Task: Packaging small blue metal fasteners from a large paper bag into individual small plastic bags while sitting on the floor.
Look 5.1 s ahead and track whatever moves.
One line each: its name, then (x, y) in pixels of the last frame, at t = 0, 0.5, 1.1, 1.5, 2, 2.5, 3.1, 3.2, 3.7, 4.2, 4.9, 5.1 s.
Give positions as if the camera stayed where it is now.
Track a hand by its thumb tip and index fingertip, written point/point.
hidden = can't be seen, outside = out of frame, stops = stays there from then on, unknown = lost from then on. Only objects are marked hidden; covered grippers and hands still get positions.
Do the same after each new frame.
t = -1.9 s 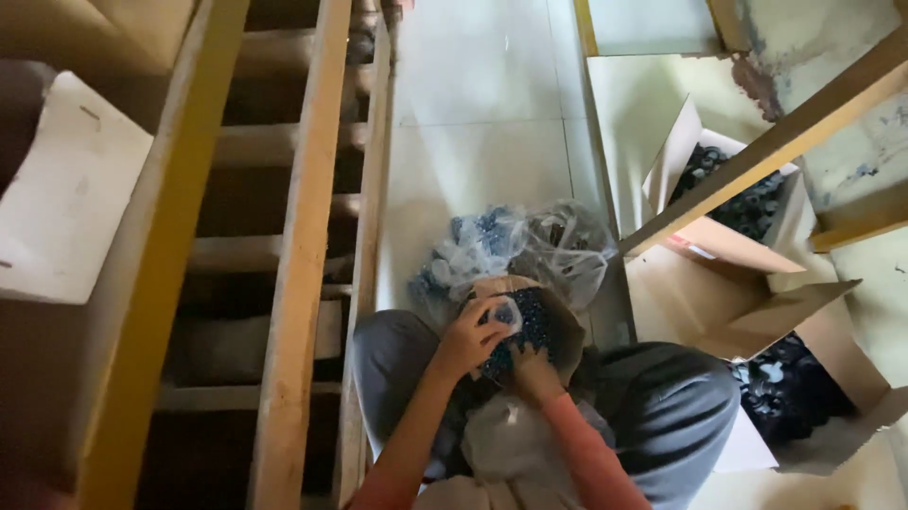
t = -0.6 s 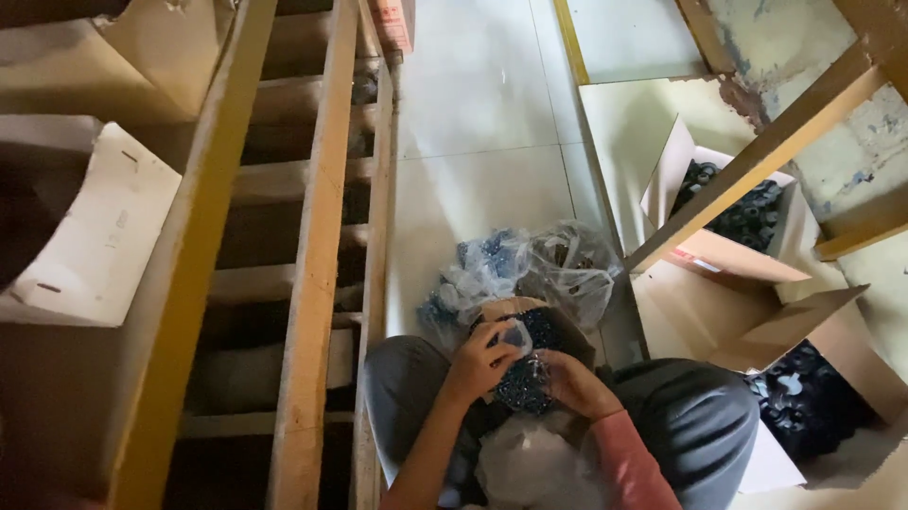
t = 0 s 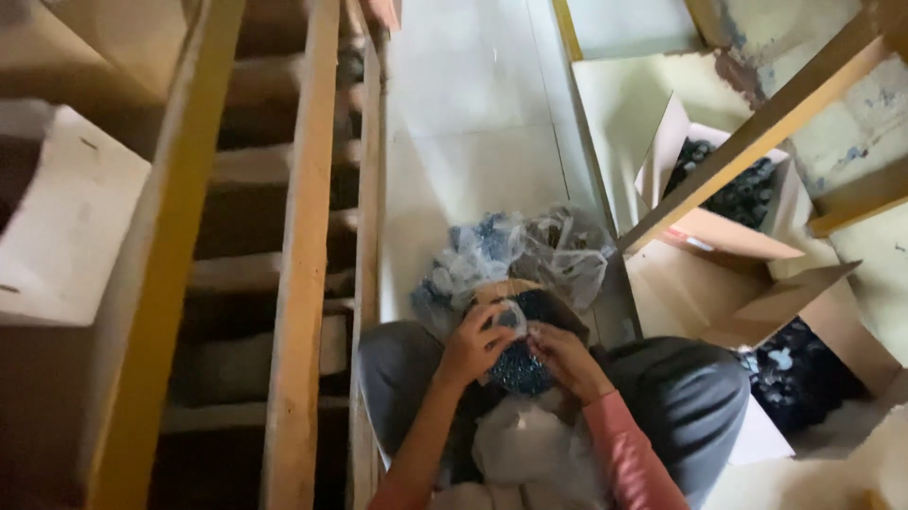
small clear plastic bag: (509, 320) (506, 321) (506, 320) (502, 316) (503, 317) (501, 319) (518, 300) (520, 305) (511, 307) (521, 316) (522, 328) (524, 328)
handful of blue metal fasteners: (536, 346) (552, 323) (555, 352) (554, 347) (551, 341) (525, 314) (565, 288) (556, 289) (576, 310) (546, 310) (546, 328) (555, 328)
left hand: (517, 332)/(515, 333) (515, 331)/(513, 332) (514, 332)/(512, 331) (511, 330)/(510, 332) (510, 329)/(510, 328) (509, 328)/(513, 328) (524, 315)/(519, 318) (529, 318)/(525, 320) (519, 321)/(520, 324) (526, 330)/(528, 331) (529, 338)/(531, 341) (527, 339)/(531, 343)
right hand: (531, 330)/(526, 324) (525, 319)/(530, 309) (558, 328)/(546, 327) (504, 322)/(505, 311) (555, 331)/(550, 320) (508, 314)/(510, 292) (539, 285)/(540, 286) (527, 285)/(526, 281) (574, 291)/(570, 291) (545, 301)/(533, 290) (543, 313)/(528, 303) (550, 314)/(540, 289)

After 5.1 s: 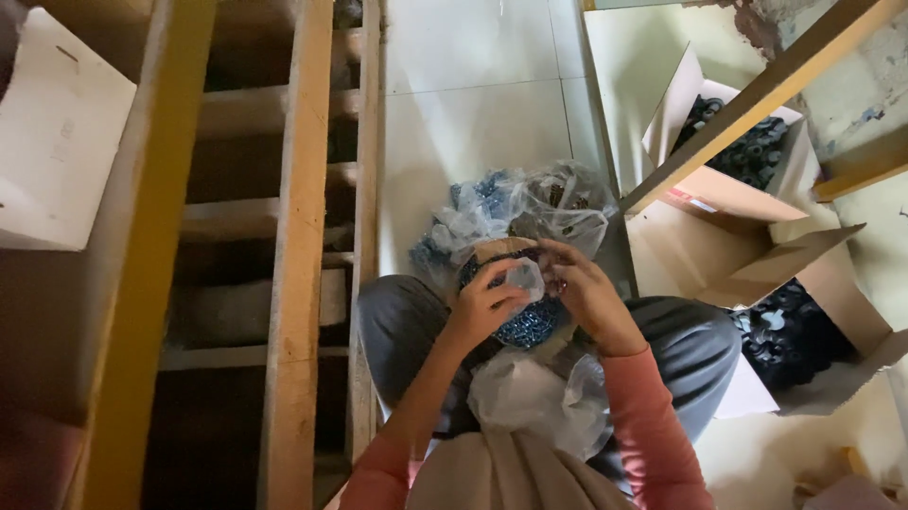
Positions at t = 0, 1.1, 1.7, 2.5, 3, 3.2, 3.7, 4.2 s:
handful of blue metal fasteners: (555, 282) (544, 265) (546, 261) (545, 263) (554, 266) (569, 262) (546, 268) hidden
right hand: (551, 267)/(542, 243) (547, 255)/(540, 237) (534, 259)/(530, 242) (547, 255)/(534, 247) (563, 251)/(549, 243) (577, 246)/(564, 237) (547, 267)/(533, 237) (534, 254)/(521, 222)

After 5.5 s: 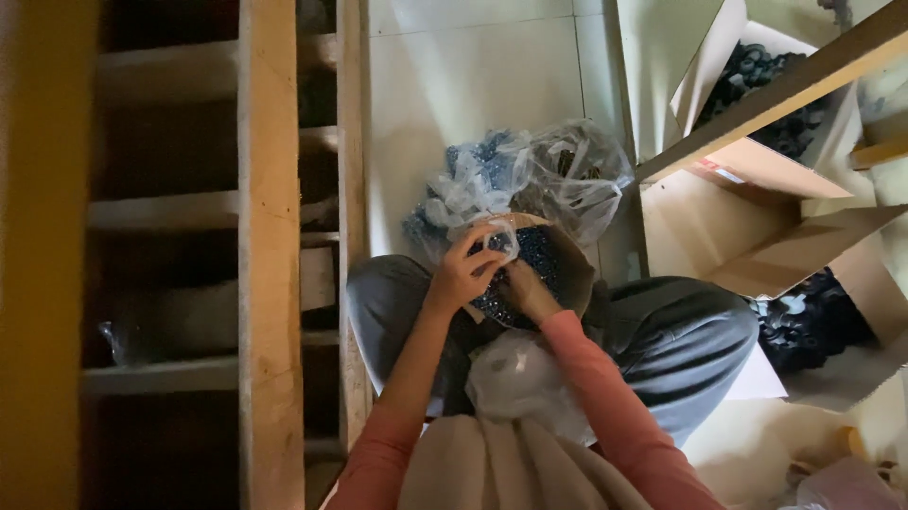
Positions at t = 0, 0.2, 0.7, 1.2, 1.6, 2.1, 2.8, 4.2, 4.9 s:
handful of blue metal fasteners: hidden (518, 275) (531, 283) (544, 279) (543, 265) (531, 260) (543, 271) (559, 273) (549, 271)
right hand: (495, 283)/(493, 262) (510, 280)/(508, 270) (539, 263)/(527, 264) (552, 258)/(539, 250) (542, 253)/(529, 242) (509, 254)/(509, 237) (535, 256)/(534, 231) (560, 253)/(548, 242) (550, 259)/(543, 241)

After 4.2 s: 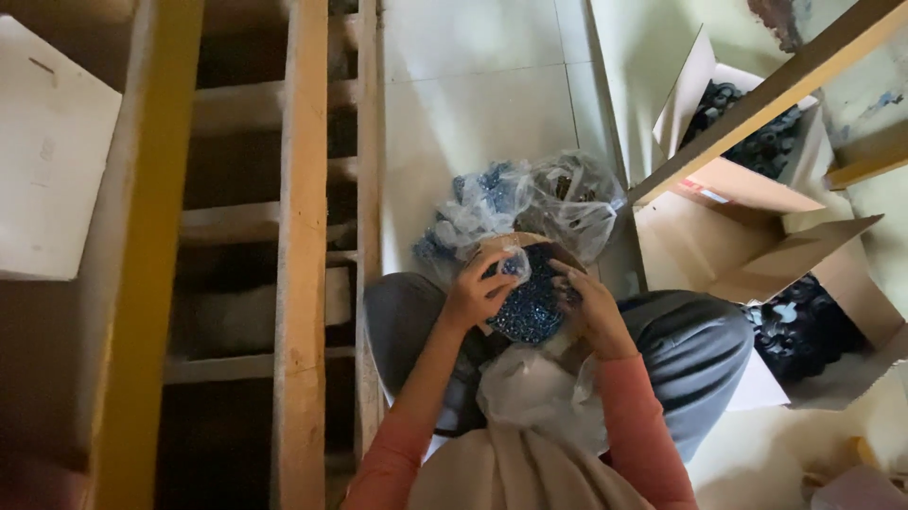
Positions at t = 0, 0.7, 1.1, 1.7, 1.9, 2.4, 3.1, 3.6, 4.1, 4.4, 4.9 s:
handful of blue metal fasteners: (565, 289) (556, 288) (558, 283) (567, 294) (562, 286) (555, 275) (540, 267) (559, 288) (548, 274) (560, 303) (535, 270)
right hand: (565, 270)/(553, 261) (556, 275)/(549, 260) (556, 260)/(544, 264) (566, 280)/(557, 272) (565, 267)/(555, 270) (553, 265)/(546, 251) (519, 257)/(525, 246) (562, 271)/(549, 262) (543, 273)/(541, 248) (563, 286)/(555, 275) (530, 256)/(519, 244)

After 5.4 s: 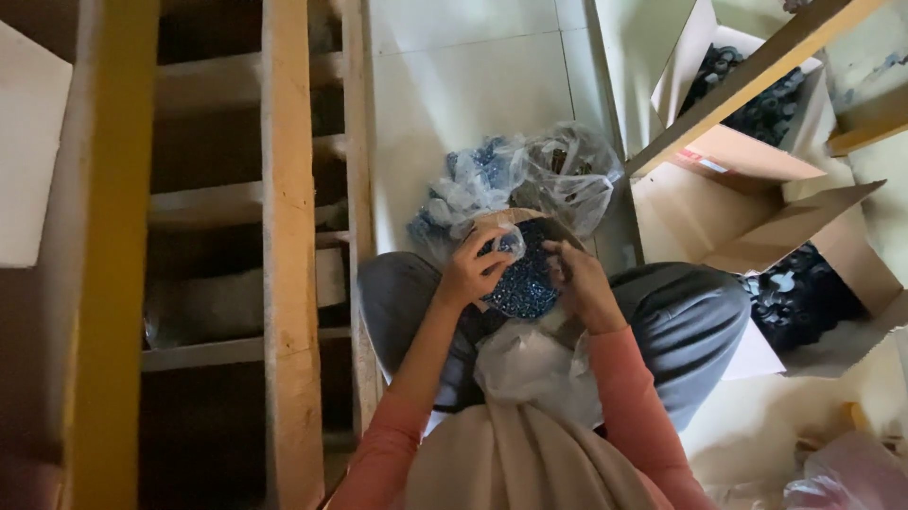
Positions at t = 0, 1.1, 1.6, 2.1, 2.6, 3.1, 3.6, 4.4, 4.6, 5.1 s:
handful of blue metal fasteners: (558, 266) (552, 249) (547, 248) (545, 240) (573, 254) (529, 230) (550, 239) (540, 242) (532, 240) hidden
right hand: (561, 245)/(544, 244) (540, 242)/(539, 238) (546, 240)/(540, 223) (523, 232)/(529, 229) (574, 239)/(576, 217) (525, 224)/(529, 206) (554, 231)/(559, 218) (537, 237)/(542, 223) (523, 239)/(529, 222) (520, 239)/(519, 220)

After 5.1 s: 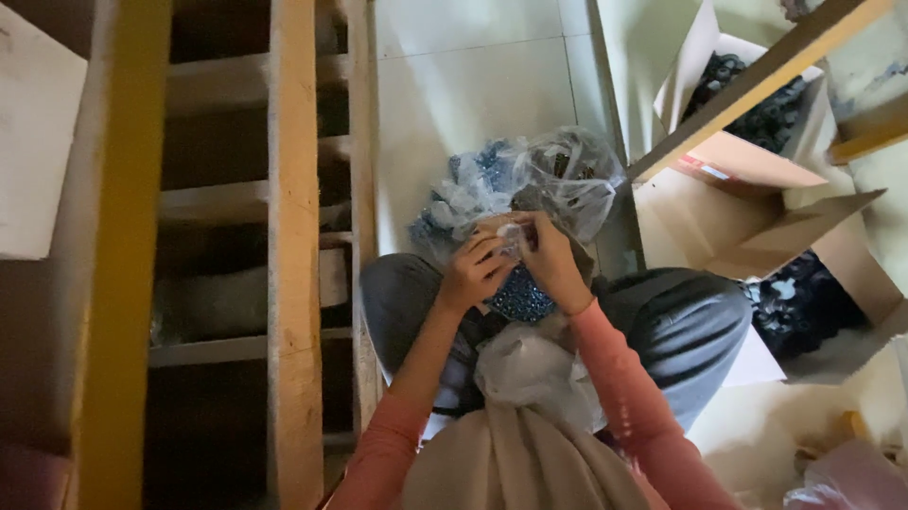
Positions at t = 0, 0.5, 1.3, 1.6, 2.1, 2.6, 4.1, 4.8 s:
handful of blue metal fasteners: hidden hidden hidden hidden (522, 289) (535, 268) (532, 244) (535, 244)
left hand: (516, 259)/(512, 262) (507, 251)/(507, 250) (510, 243)/(506, 242) (509, 237)/(503, 244) (512, 248)/(507, 249) (511, 246)/(506, 249) (515, 256)/(513, 257) (505, 256)/(511, 259)
right hand: (521, 239)/(519, 220) (535, 238)/(541, 234) (496, 312)/(499, 278) (499, 310)/(495, 283) (517, 295)/(511, 286) (547, 252)/(530, 247) (515, 240)/(514, 233) (532, 229)/(521, 238)

